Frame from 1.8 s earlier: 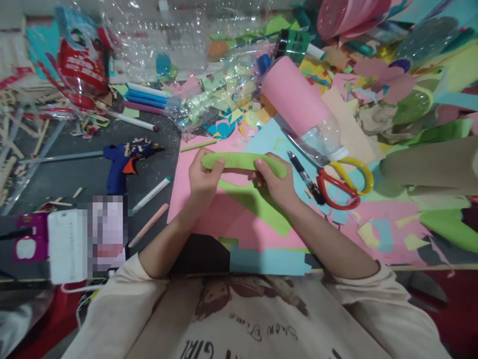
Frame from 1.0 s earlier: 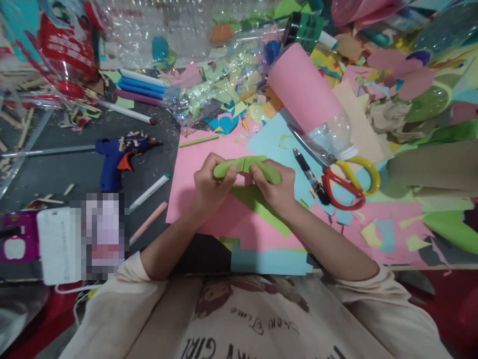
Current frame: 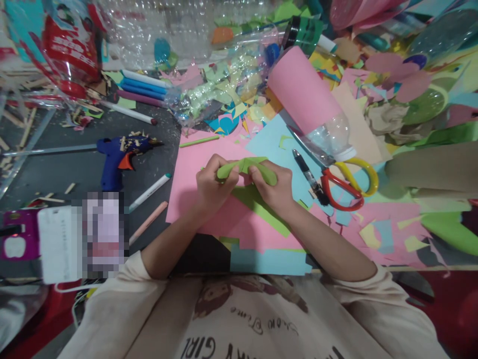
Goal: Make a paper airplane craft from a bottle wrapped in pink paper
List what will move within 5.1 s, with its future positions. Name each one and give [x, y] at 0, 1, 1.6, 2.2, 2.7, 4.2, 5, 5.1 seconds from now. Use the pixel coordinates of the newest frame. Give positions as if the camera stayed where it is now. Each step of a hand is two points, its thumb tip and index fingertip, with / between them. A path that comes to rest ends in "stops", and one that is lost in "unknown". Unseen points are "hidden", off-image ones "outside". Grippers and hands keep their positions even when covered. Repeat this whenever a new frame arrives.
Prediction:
green paper strip with rounded ends: [246, 166] [253, 173] [254, 175] [253, 176] [246, 169] [240, 178] stops
left hand: [241, 165]/[222, 178] [246, 168]/[240, 171] [248, 169]/[239, 171] [249, 170]/[239, 174] [237, 166]/[229, 169] [242, 167]/[236, 169] [246, 169]/[240, 173] [246, 169]/[240, 173]
right hand: [248, 166]/[250, 185] [246, 175]/[242, 180] [246, 177]/[239, 176] [244, 178]/[241, 181] [261, 162]/[257, 163] [249, 169]/[247, 175] [246, 170]/[248, 173] [245, 169]/[248, 173]

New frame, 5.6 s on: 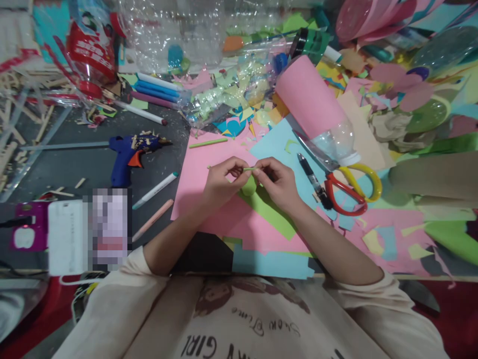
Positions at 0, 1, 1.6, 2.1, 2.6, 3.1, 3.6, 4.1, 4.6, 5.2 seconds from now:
green paper strip with rounded ends: [249, 181] [248, 181] [248, 181] [246, 182] [247, 182] [248, 179] [250, 180] [253, 176] [252, 177] [249, 166]
left hand: [250, 172]/[246, 175] [248, 171]/[244, 174] [248, 174]/[246, 162] [248, 171]/[248, 164] [249, 172]/[243, 154] [235, 155]/[232, 155] [224, 145]/[228, 148] [231, 166]/[233, 160] [226, 165]/[231, 160] [227, 165]/[234, 157]
right hand: [250, 169]/[252, 175] [251, 169]/[254, 174] [249, 170]/[252, 175] [247, 171]/[253, 175] [248, 170]/[254, 176] [252, 168]/[255, 174] [253, 168]/[257, 175] [253, 171]/[258, 160] [254, 170]/[256, 173] [249, 174]/[252, 153]

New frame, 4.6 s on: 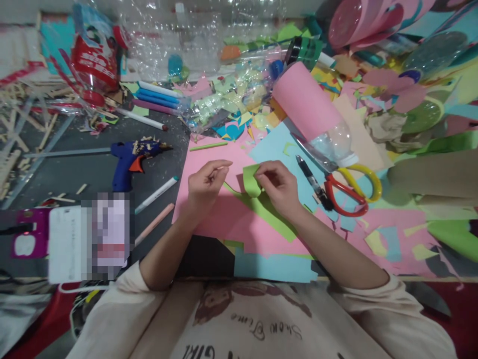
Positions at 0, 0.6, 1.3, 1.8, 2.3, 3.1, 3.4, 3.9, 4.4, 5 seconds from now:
green paper strip with rounded ends: [252, 179] [249, 169] [244, 180] [244, 182] [243, 186] [242, 180] stops
left hand: [226, 168]/[231, 164] [227, 168]/[233, 160] [235, 175]/[242, 170] [245, 185]/[241, 172] [241, 179]/[240, 177] [241, 177]/[233, 182] [240, 176]/[232, 182] [241, 176]/[238, 181] [238, 174]/[235, 186] [241, 178]/[235, 187]
right hand: [254, 173]/[256, 176] [249, 177]/[251, 156] [246, 182]/[246, 173] [246, 184]/[242, 179] [243, 186]/[243, 173] [240, 186]/[246, 180] [240, 186]/[246, 180] [243, 179]/[251, 184] stops

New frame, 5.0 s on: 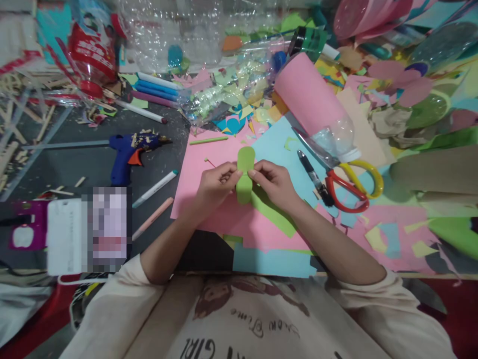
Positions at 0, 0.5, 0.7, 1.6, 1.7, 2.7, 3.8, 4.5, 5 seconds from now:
green paper strip with rounded ends: [245, 174] [244, 173] [245, 173] [245, 176] [244, 174] [241, 172] [243, 171] [245, 170] [254, 165]
left hand: [241, 172]/[235, 182] [239, 171]/[234, 183] [241, 172]/[235, 183] [243, 173]/[235, 182] [242, 172]/[235, 181] [245, 173]/[236, 182] [243, 167]/[232, 182] [243, 173]/[236, 179] [244, 181]/[243, 161]
right hand: [245, 171]/[252, 182] [242, 175]/[249, 178] [242, 175]/[252, 182] [241, 174]/[251, 182] [242, 175]/[249, 181] [245, 175]/[251, 177] [244, 173]/[249, 180] [244, 172]/[252, 180] [256, 162]/[260, 173]

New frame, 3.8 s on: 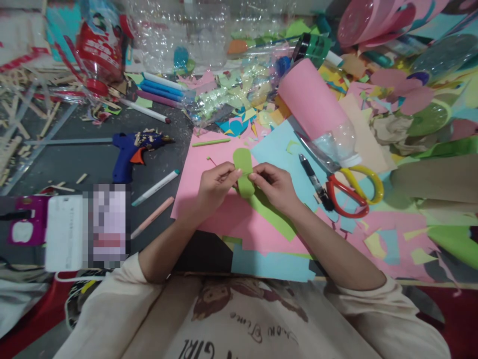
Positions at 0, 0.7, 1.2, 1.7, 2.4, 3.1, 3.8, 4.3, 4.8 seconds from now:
green paper strip with rounded ends: [244, 173] [246, 172] [256, 167] [258, 166] [247, 171] [248, 177] [250, 176] [250, 176] [245, 172]
left hand: [245, 168]/[233, 183] [244, 174]/[237, 180] [246, 182]/[245, 163] [250, 185]/[248, 168] [245, 176]/[235, 172] [250, 180]/[245, 185] [248, 178]/[242, 188] [246, 178]/[240, 189] [247, 172]/[239, 183]
right hand: [246, 174]/[251, 182] [246, 174]/[253, 182] [258, 164]/[261, 175] [261, 163]/[263, 174] [252, 175]/[250, 186] [255, 170]/[257, 179] [259, 167]/[262, 178] [258, 167]/[262, 178] [246, 178]/[252, 182]

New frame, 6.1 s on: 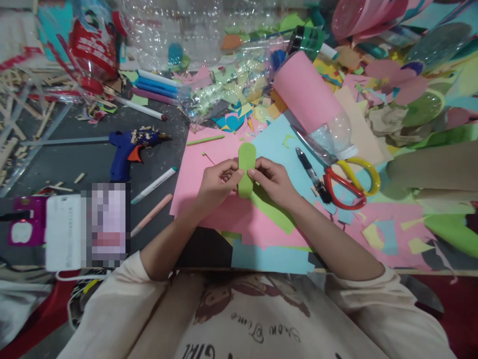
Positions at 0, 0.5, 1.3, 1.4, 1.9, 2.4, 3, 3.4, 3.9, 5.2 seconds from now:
left hand: [246, 170]/[237, 180] [248, 167]/[238, 180] [229, 166]/[230, 150] [194, 170]/[192, 142] [75, 194]/[61, 172] [239, 165]/[234, 149] [247, 170]/[238, 165] [243, 173]/[233, 141] [239, 177]/[250, 172] [247, 175]/[251, 173]
right hand: [246, 170]/[256, 179] [251, 164]/[255, 177] [250, 165]/[257, 173] [250, 166]/[257, 173] [251, 166]/[257, 173] [250, 164]/[255, 172] [245, 167]/[252, 172] [245, 168]/[253, 173] [246, 167]/[249, 172] [246, 171]/[247, 174]

